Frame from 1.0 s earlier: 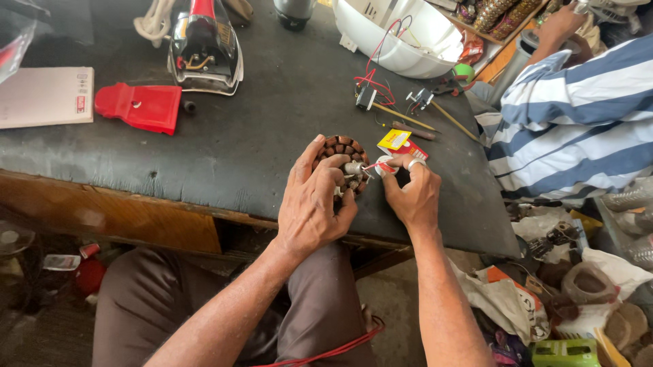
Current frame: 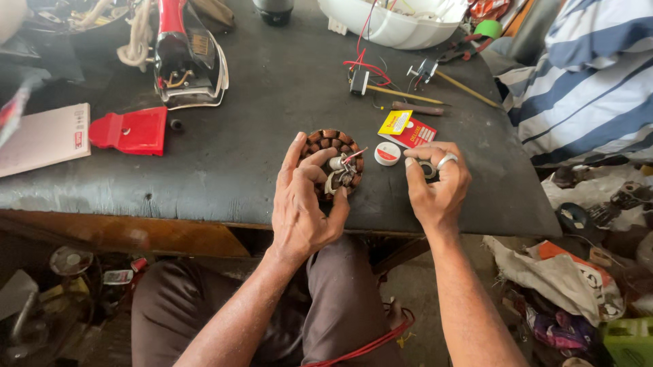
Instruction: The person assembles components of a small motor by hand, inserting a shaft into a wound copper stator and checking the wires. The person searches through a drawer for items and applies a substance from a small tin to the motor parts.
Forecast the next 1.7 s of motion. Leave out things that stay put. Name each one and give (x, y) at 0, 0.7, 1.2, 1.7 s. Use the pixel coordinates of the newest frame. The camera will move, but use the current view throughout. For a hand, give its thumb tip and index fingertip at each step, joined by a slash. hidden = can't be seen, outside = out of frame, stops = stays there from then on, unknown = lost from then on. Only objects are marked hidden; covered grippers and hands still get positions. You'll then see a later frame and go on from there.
wound copper stator with shaft: (332, 164) (330, 163) (330, 172) (329, 186)
left hand: (336, 189)/(321, 177) (337, 191)/(320, 175) (337, 200)/(322, 179) (336, 208)/(309, 181)
right hand: (413, 160)/(411, 155) (415, 161)/(411, 154) (445, 157)/(444, 149) (462, 150)/(469, 130)

